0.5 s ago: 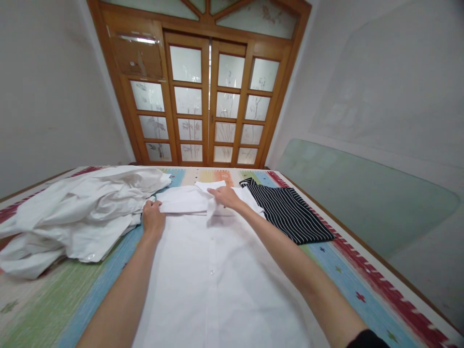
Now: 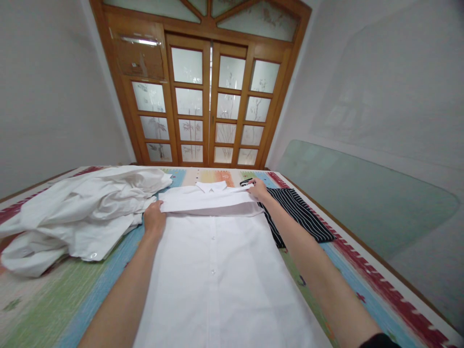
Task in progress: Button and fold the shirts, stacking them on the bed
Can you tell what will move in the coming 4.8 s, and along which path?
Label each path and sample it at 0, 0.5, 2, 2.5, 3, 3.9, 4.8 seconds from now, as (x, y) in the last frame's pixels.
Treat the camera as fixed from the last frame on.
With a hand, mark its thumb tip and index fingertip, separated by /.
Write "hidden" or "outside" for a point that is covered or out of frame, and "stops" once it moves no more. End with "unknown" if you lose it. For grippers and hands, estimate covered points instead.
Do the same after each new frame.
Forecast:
left hand: (158, 213)/(163, 203) (157, 212)/(160, 205) (164, 206)/(162, 197) (165, 194)/(163, 194) (169, 188)/(165, 191) (166, 194)/(169, 190) (163, 193)/(164, 193)
right hand: (248, 191)/(247, 185) (240, 196)/(243, 203) (218, 205)/(218, 199) (222, 204)/(220, 202) (222, 204)/(220, 203) stops

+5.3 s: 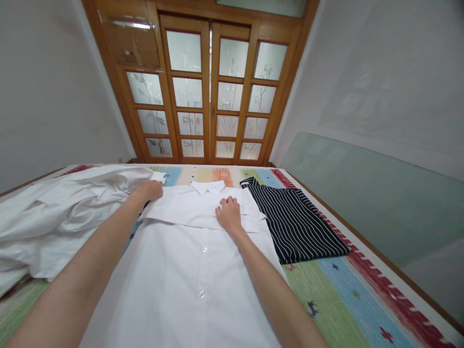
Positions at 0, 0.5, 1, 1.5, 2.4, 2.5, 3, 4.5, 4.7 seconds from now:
left hand: (161, 193)/(161, 191) (147, 194)/(150, 187) (149, 221)/(143, 224) (137, 222)/(143, 215) (142, 218)/(138, 217) (140, 219)/(143, 215) (144, 223)/(142, 224) (152, 201)/(149, 213) (162, 196)/(159, 204)
right hand: (220, 207)/(220, 205) (220, 207)/(221, 205) (220, 207)/(221, 205) (221, 207)/(223, 204) (225, 205)/(226, 204) (226, 205)/(226, 203) (232, 199)/(231, 198) (237, 200)/(237, 200) (237, 200)/(236, 201)

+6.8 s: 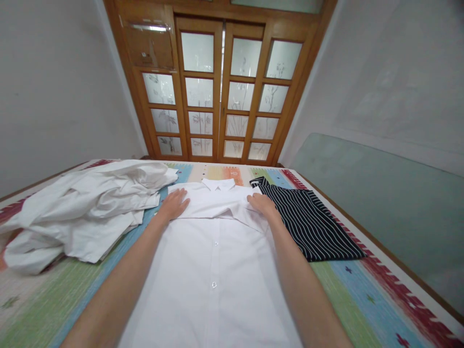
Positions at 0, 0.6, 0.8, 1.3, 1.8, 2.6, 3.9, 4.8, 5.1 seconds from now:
white button-up collared shirt: (215, 261) (217, 261) (216, 261) (216, 261) (216, 262) (216, 260) (215, 263) (214, 275) (214, 277)
left hand: (187, 200)/(187, 194) (183, 197)/(182, 191) (178, 194)/(176, 189) (170, 193)/(171, 196) (173, 192)/(169, 197) (204, 205)/(200, 195) (201, 220)/(202, 208) (167, 317)/(181, 282) (132, 330)/(144, 288)
right hand: (250, 198)/(252, 201) (268, 199)/(268, 191) (270, 196)/(270, 192) (270, 202)/(269, 193) (265, 197)/(267, 193) (225, 205)/(228, 196) (229, 220)/(229, 208) (255, 332)/(240, 294) (284, 347)/(280, 299)

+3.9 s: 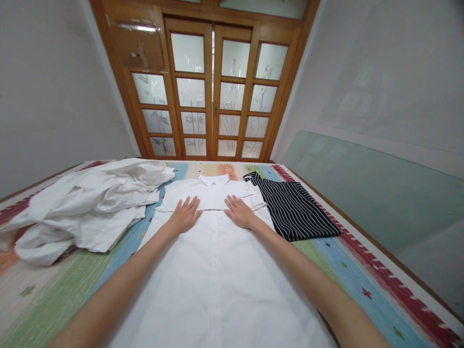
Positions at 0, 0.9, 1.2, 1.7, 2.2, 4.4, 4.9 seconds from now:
white button-up collared shirt: (215, 249) (215, 255) (214, 256) (215, 257) (214, 258) (216, 255) (218, 260)
left hand: (200, 212)/(200, 201) (175, 293)/(186, 262) (145, 305)/(154, 270) (110, 297)/(110, 272) (98, 327)/(112, 300) (132, 322)/(137, 305) unknown
right hand: (226, 211)/(225, 200) (251, 296)/(237, 268) (275, 307)/(271, 269) (308, 303)/(302, 265) (324, 312)/(310, 299) (307, 299)/(303, 291) (285, 255)/(292, 263)

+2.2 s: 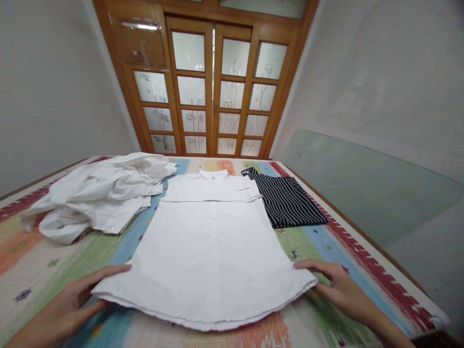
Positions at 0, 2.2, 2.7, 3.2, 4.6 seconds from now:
white button-up collared shirt: (213, 239) (215, 238) (216, 243) (215, 239) (216, 221)
left hand: (116, 291)/(125, 273) (144, 288)/(146, 277) unknown
right hand: (305, 280)/(295, 273) (293, 274)/(290, 269) (275, 238)/(281, 245) (286, 214)/(280, 214) (259, 186)/(259, 181)

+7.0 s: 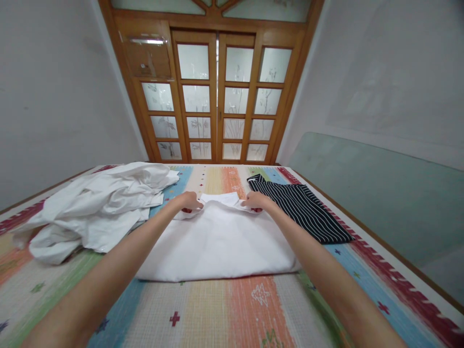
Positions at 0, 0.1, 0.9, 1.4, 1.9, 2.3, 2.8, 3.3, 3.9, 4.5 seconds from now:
white button-up collared shirt: (220, 238) (220, 238) (219, 238) (219, 237) (217, 246) stops
left hand: (204, 209)/(196, 211) (203, 212)/(197, 209) (207, 215)/(203, 206) (194, 212)/(203, 203) (179, 298)/(193, 258) (193, 268)/(193, 241) (208, 300)/(225, 286) (211, 301)/(225, 288) (220, 240)/(217, 235) (217, 239)/(223, 237)
right hand: (242, 207)/(247, 209) (243, 213)/(247, 210) (243, 219)/(242, 207) (250, 208)/(243, 207) (271, 284)/(255, 279) (253, 250)/(256, 240) (256, 239)/(264, 228) (231, 255)/(234, 240) (227, 284)/(223, 287) (236, 292)/(237, 303)

